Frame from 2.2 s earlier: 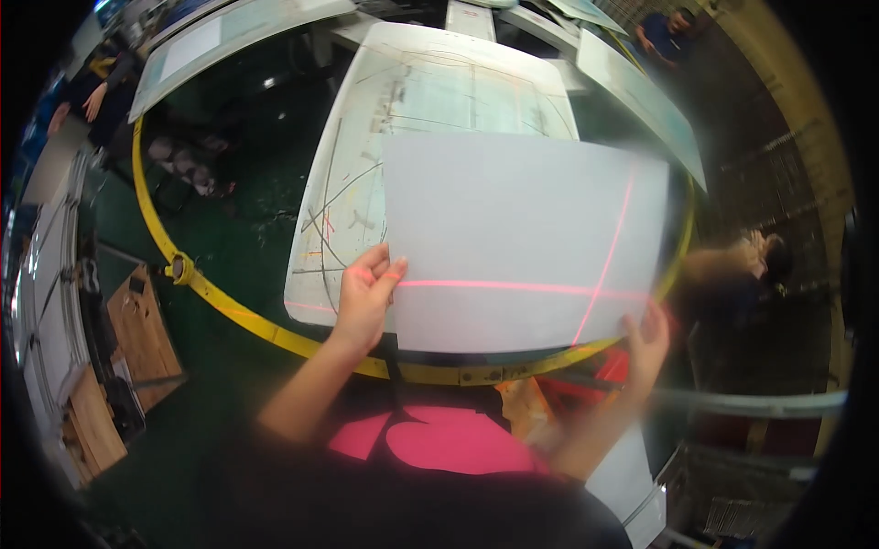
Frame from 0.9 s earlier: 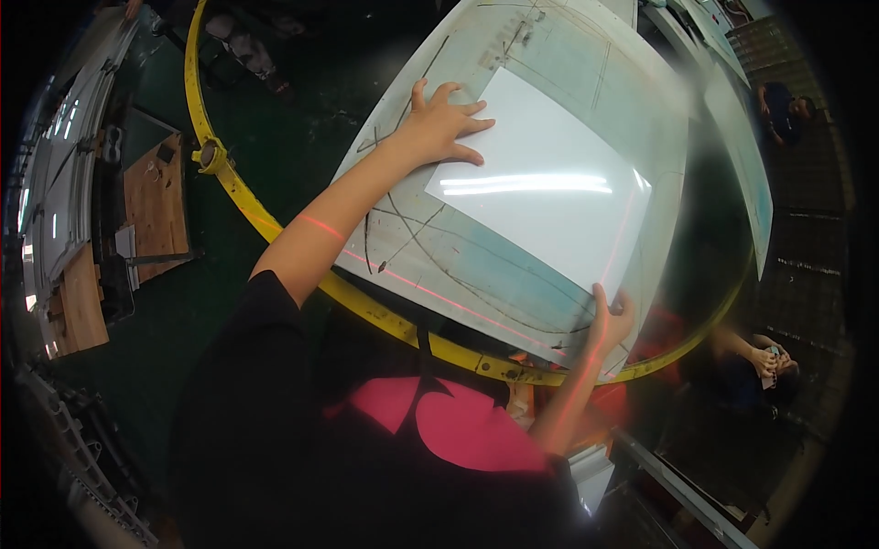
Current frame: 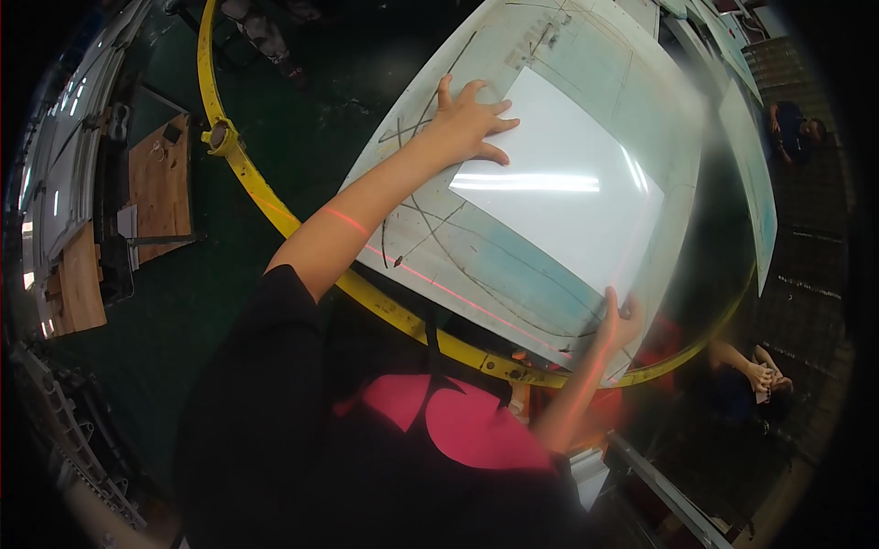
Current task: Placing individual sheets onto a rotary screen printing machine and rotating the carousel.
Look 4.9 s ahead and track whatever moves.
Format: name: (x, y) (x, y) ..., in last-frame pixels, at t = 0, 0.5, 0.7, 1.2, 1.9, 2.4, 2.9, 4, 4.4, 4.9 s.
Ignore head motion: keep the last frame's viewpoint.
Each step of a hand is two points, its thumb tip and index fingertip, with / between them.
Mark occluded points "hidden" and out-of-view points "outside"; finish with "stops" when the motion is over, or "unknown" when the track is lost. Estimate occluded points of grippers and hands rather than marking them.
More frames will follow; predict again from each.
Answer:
left hand: (502, 167)/(514, 127) (503, 168)/(515, 127) (501, 168)/(513, 127) (501, 169)/(512, 128) (492, 159)/(508, 121) (484, 153)/(500, 116) (552, 153)/(550, 101) (349, 229)/(334, 208) (393, 256)/(372, 219) (409, 274)/(428, 262)
right hand: (611, 288)/(629, 292) (612, 288)/(631, 292) (610, 288)/(630, 293) (607, 290)/(627, 294) (600, 281)/(622, 286) (594, 280)/(617, 281) (616, 216)/(646, 201) (641, 395)/(639, 375) (604, 418)/(619, 416) (583, 464)/(609, 466)

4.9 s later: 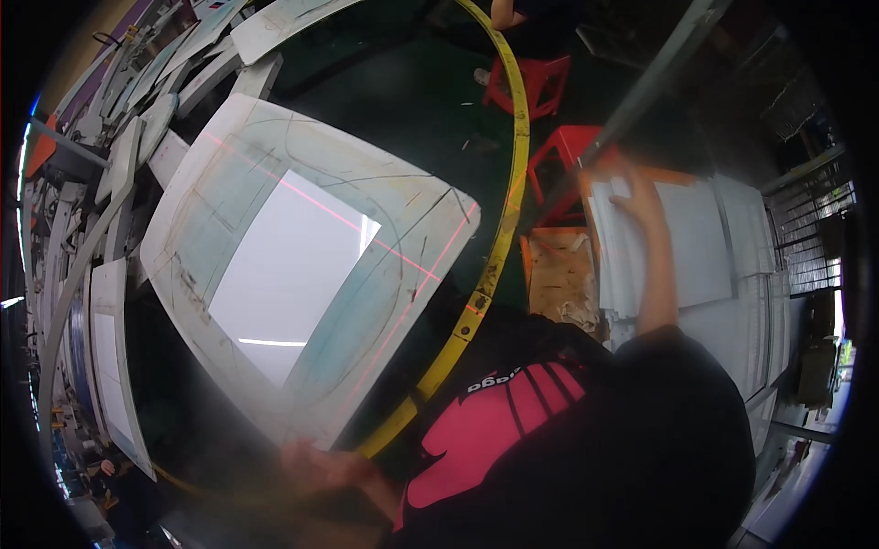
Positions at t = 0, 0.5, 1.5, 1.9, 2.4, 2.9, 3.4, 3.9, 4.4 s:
white glossy sheet: hidden hidden (669, 251) (456, 221) (283, 253) (291, 272) (305, 254) (292, 271) (307, 254)
left hand: (305, 451)/(295, 442) (316, 433)/(313, 424) (493, 338)/(481, 304) (541, 282)/(524, 251) (286, 316)/(256, 320) (293, 316)/(253, 311) unknown
right hand: (610, 206)/(617, 167) (616, 181)/(623, 168) (674, 156)/(668, 124) (452, 211)/(396, 29) (401, 164)/(412, 128) (369, 199)/(380, 162) stops

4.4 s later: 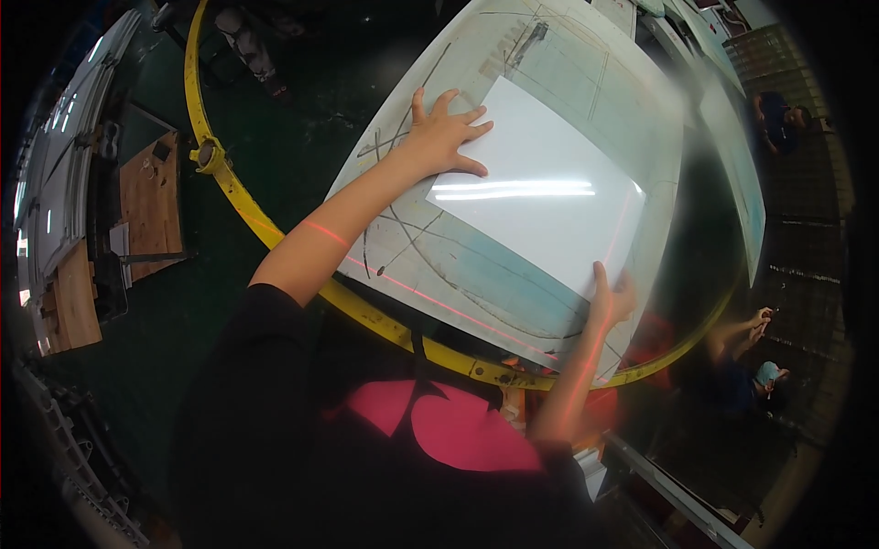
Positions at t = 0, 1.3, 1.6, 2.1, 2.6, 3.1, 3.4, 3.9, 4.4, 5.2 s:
white glossy sheet: (540, 189) (540, 188) (539, 189) (550, 189) (585, 232) stops
right hand: (595, 265)/(620, 271) (594, 264)/(620, 271) (595, 264)/(621, 271) (592, 267)/(620, 251) (616, 331)/(644, 323) (585, 467)/(595, 465) (593, 466)/(599, 466) (591, 463)/(594, 464) (604, 472)/(607, 472) (691, 500)/(705, 488)

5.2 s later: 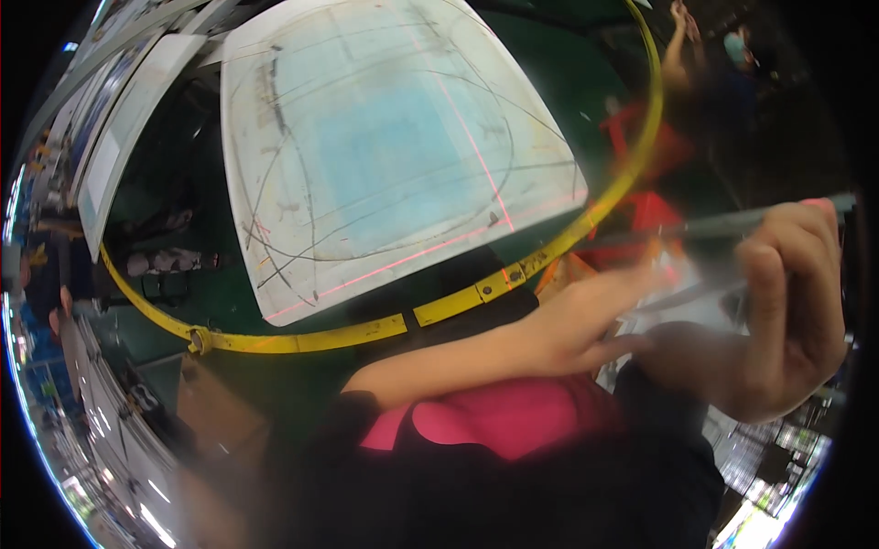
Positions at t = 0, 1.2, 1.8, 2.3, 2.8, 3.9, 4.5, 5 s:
white glossy sheet: (700, 288) (406, 122) (407, 126) (411, 124) (405, 123) (405, 122) (400, 124) (391, 127)
left hand: (635, 352)/(661, 285) (323, 156)/(289, 126) (337, 173)/(315, 134) unknown
right hand: (744, 271)/(752, 227) (495, 139)/(514, 118) (496, 144)/(520, 119) (499, 143)/(522, 119) (497, 145)/(521, 119) (497, 141)/(521, 117) (494, 145)/(514, 117) (511, 134)/(521, 112)

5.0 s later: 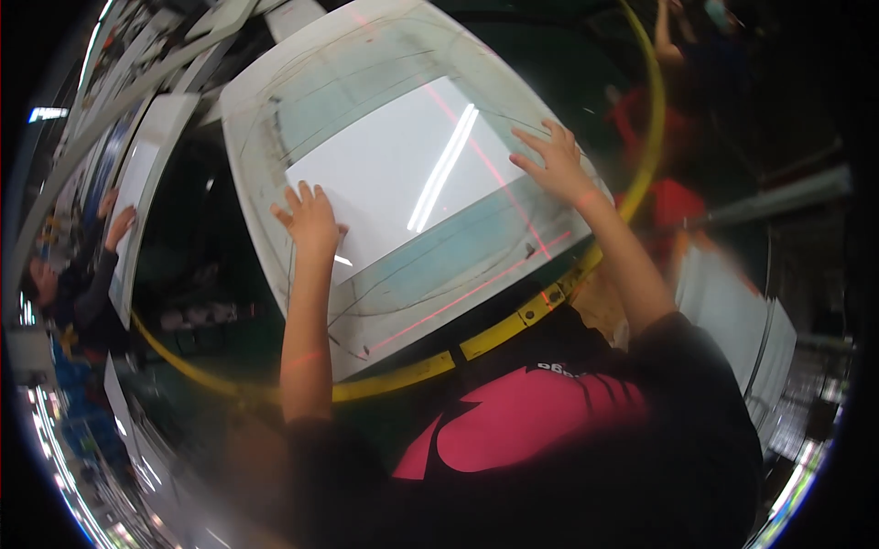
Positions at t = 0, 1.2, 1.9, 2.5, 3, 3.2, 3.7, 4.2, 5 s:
white glossy sheet: (401, 172) (186, 195) stops
white glossy sheet: hidden hidden hidden (765, 322) (560, 279) (535, 261) (540, 252) (489, 198) (472, 197)
left hand: (337, 229)/(318, 189) (471, 346)/(473, 321) (483, 344)/(489, 318) (609, 358)/(630, 311) (484, 341)/(475, 328) (448, 335)/(432, 311) (473, 294)/(430, 272) (434, 242)/(409, 215) (435, 242)/(409, 216)
right hand: (517, 164)/(523, 139) (702, 258)/(707, 253) (724, 252)/(726, 253) (767, 261)/(774, 265) (552, 350)/(657, 320) (654, 256)/(724, 236) (623, 247)/(641, 228) (565, 189)/(584, 171) (559, 181)/(577, 161)

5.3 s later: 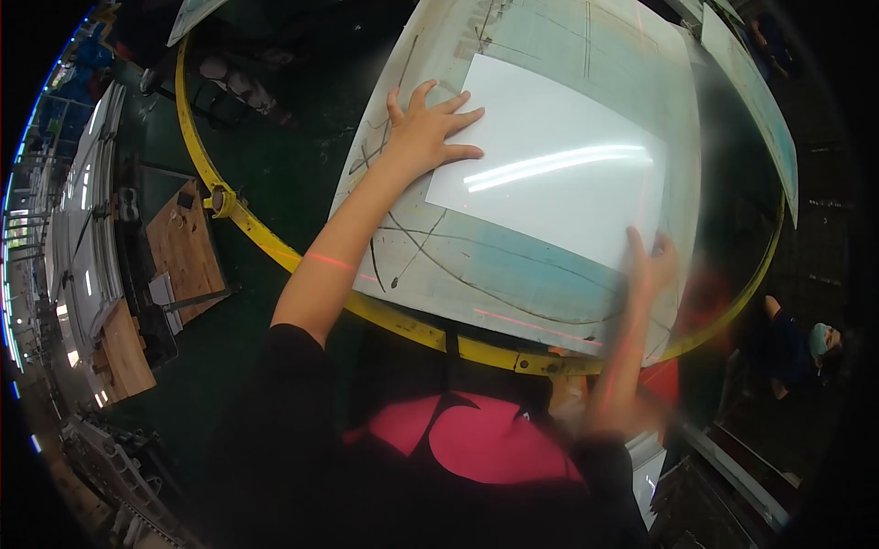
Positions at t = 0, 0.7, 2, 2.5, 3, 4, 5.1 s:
white glossy sheet: (552, 162) (548, 160) (556, 165) (581, 184) stops
left hand: (481, 160)/(479, 117) (482, 163)/(478, 117) (470, 151)/(482, 111) (467, 305)/(478, 280) (503, 354)/(528, 343) (517, 372)/(539, 364) (606, 454)/(634, 434)
right hand: (631, 231)/(656, 234) (629, 229)/(655, 231) (629, 229)/(657, 220) (655, 439)/(675, 433) (645, 448)/(659, 446) (666, 462)/(667, 463) (729, 460)/(752, 443)

